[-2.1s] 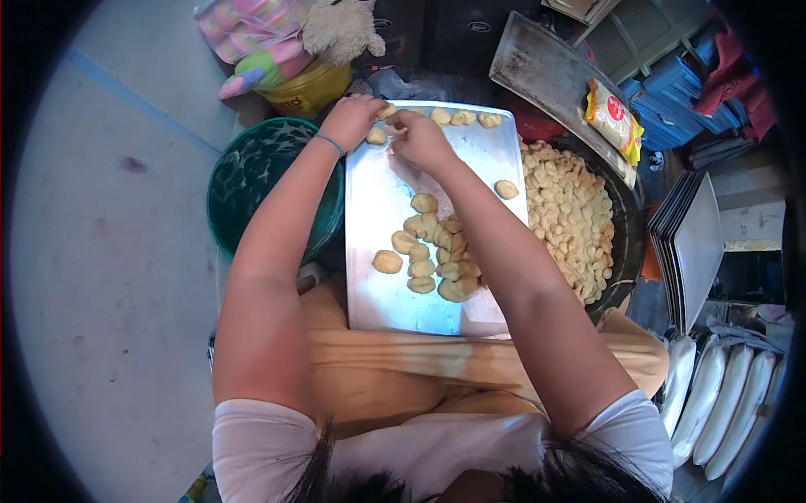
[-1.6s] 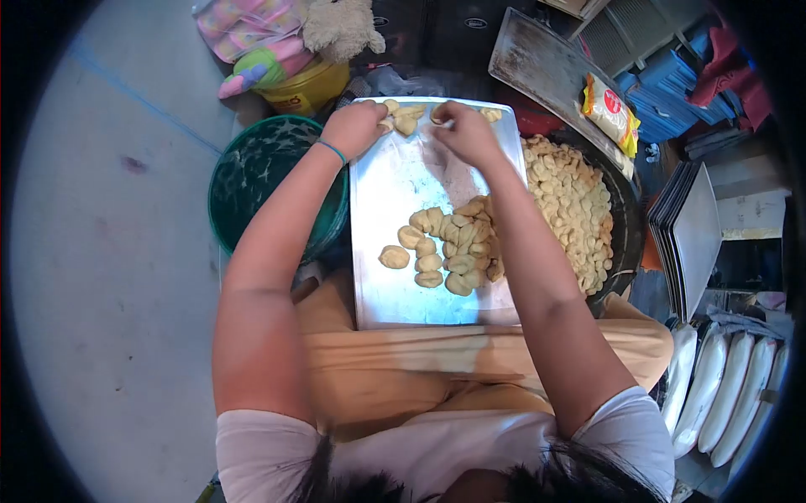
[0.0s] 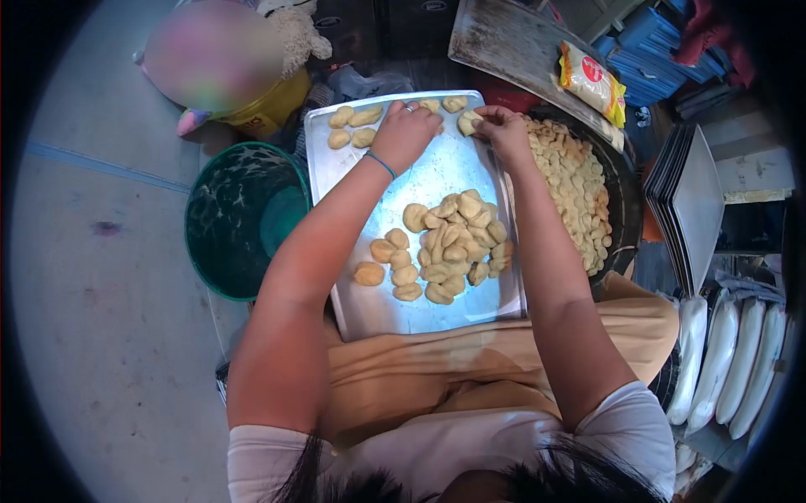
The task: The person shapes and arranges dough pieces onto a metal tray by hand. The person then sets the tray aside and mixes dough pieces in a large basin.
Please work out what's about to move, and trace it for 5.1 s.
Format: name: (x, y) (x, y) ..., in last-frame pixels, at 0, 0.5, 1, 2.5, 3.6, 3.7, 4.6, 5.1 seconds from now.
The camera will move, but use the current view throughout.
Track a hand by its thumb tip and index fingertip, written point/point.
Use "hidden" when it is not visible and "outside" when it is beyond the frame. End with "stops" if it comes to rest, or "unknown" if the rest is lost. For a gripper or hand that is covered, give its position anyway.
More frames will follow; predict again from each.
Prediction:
plump oval dough piece: (368, 273) (368, 273) (371, 274) hidden hidden hidden hidden (345, 166)
oval dough piece: hidden hidden hidden (408, 219) (460, 147) stops
left hand: (435, 134)/(433, 128) (432, 139)/(438, 123) (364, 287)/(355, 250) (376, 171)/(379, 157) (408, 160)/(402, 134) (378, 169)/(374, 138) (370, 169)/(369, 140) (382, 275)/(389, 249)
right hand: (471, 121)/(473, 112) (455, 138)/(466, 117) (450, 131)/(469, 113) (403, 227)/(403, 198) (459, 164)/(468, 142) (458, 158)/(466, 135) (404, 156)/(408, 137) (417, 228)/(422, 208)

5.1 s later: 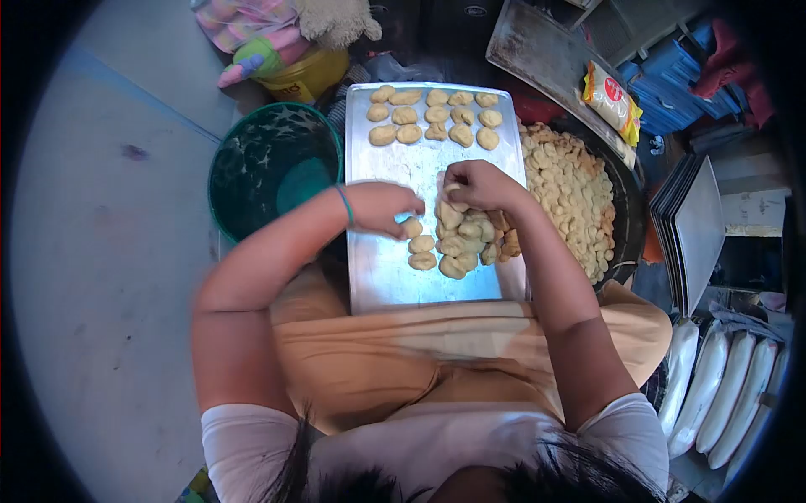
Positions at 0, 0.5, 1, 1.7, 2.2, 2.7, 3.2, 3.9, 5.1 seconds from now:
left hand: (403, 240)/(412, 217) (381, 161)/(375, 145) (403, 157)/(410, 148) (431, 157)/(444, 146) (454, 171)/(463, 163) (392, 201)/(395, 197) (383, 153)/(385, 142) (370, 132)/(374, 121) (420, 189)/(427, 171)
right hand: (442, 200)/(447, 185) (415, 179)/(423, 160) (444, 157)/(447, 136) (472, 181)/(472, 167) (494, 164)/(504, 158) (428, 202)/(423, 184) (453, 202)/(454, 185) (410, 120)/(406, 110) (452, 182)/(452, 166)

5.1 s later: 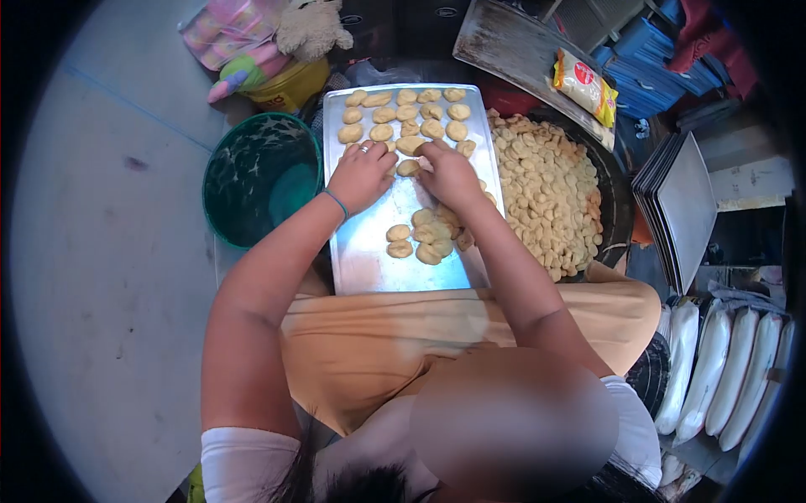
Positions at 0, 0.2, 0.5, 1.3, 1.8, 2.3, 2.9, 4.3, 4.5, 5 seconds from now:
left hand: (392, 182)/(397, 164) (401, 188)/(412, 172) (402, 194)/(406, 171) (439, 175)/(439, 168) (409, 215)/(406, 199) (355, 191)/(353, 178) (402, 206)/(399, 188) (429, 226)/(422, 203) (414, 263)/(405, 237) (365, 223)/(360, 206)
right hand: (421, 173)/(420, 157) (442, 194)/(445, 175) (460, 190)/(459, 173) (461, 183)/(461, 166) (477, 188)/(480, 174) (398, 192)/(395, 177) (419, 191)/(420, 181) (471, 235)/(491, 206) (438, 281)/(448, 244) (471, 194)/(473, 182)

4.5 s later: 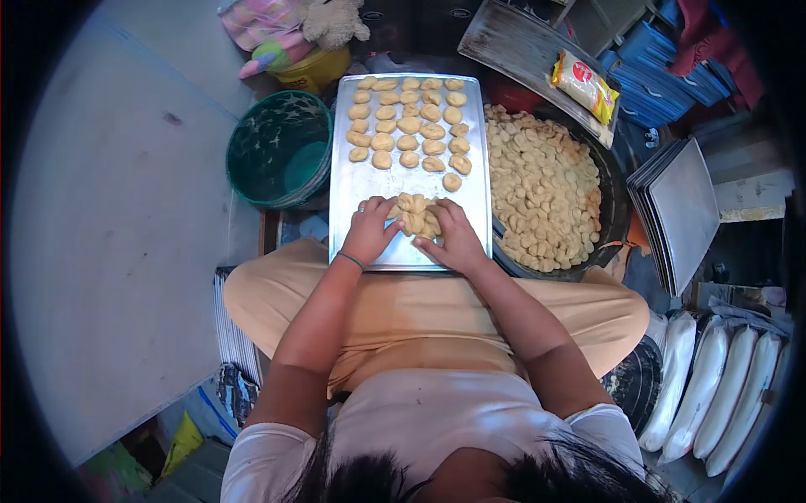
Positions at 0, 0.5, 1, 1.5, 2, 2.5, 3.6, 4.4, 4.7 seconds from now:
left hand: (401, 224)/(396, 200) (361, 185)/(358, 170) (377, 174)/(373, 155) (374, 169)/(365, 148) (364, 138)/(355, 121) (367, 123)/(357, 108) (425, 132)/(432, 128) (428, 148)/(428, 139) (378, 169)/(376, 158)
right hand: (419, 240)/(432, 208) (458, 168)/(461, 158) (424, 162)/(423, 151) (435, 170)/(429, 156) (471, 147)/(476, 134) (458, 125)/(473, 120) (452, 136)/(463, 130) (459, 144)/(462, 135) (455, 165)/(458, 157)

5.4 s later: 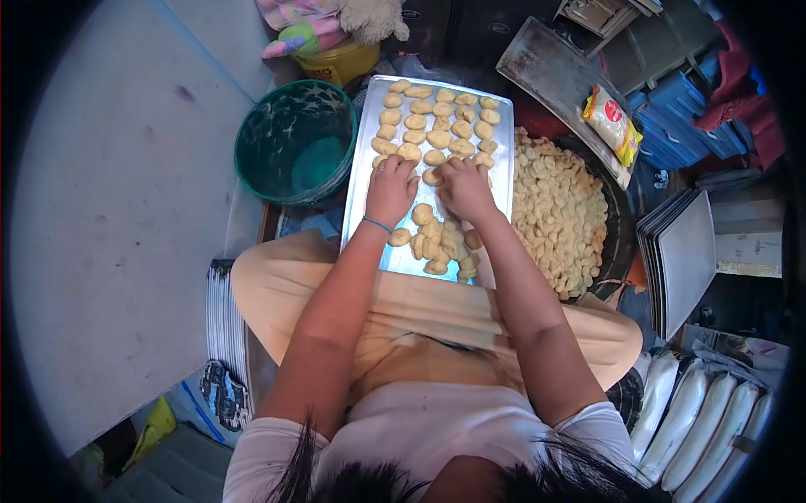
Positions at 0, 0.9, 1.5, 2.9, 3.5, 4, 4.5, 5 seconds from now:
creased round dough piece: hidden hidden hidden hidden hidden (461, 242) (476, 230) (483, 227)
left hand: (417, 181)/(414, 166) (383, 197)/(385, 178) (424, 210)/(426, 195) (381, 213)/(378, 195) (418, 229)/(422, 215) (448, 237)/(458, 223) (454, 232)/(457, 221) (440, 272)/(445, 261)
right hand: (444, 190)/(442, 177) (424, 218)/(428, 197) (454, 207)/(457, 193) (408, 218)/(413, 209) (440, 235)/(451, 220) (458, 248)/(466, 233) (481, 244)/(487, 231) (481, 240)/(487, 215)

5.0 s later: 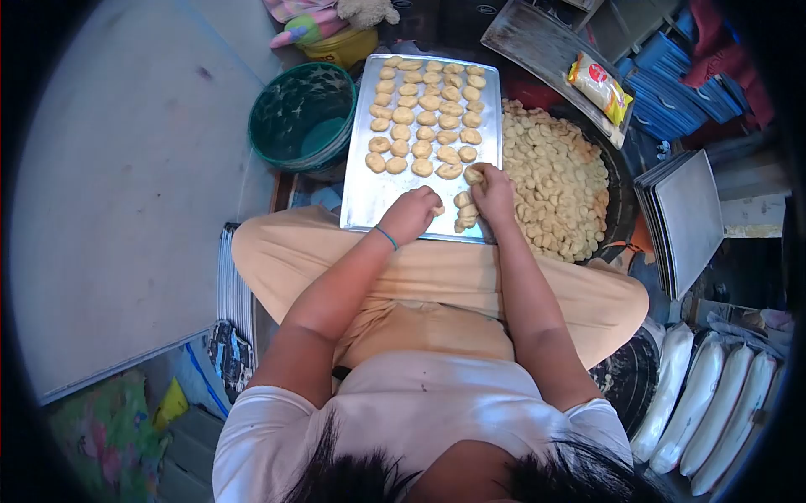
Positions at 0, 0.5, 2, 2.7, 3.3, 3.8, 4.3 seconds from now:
left hand: (434, 216)/(439, 205) (369, 184)/(374, 172) (455, 212)/(456, 199) (414, 189)/(416, 170) (372, 190)/(372, 176) (363, 184)/(355, 172) (402, 212)/(396, 182)
right hand: (473, 187)/(476, 163) (436, 180)/(438, 166) (482, 188)/(485, 175) (451, 225)/(455, 206) (464, 220)/(467, 206) (371, 207)/(370, 195) (502, 225)/(516, 218)

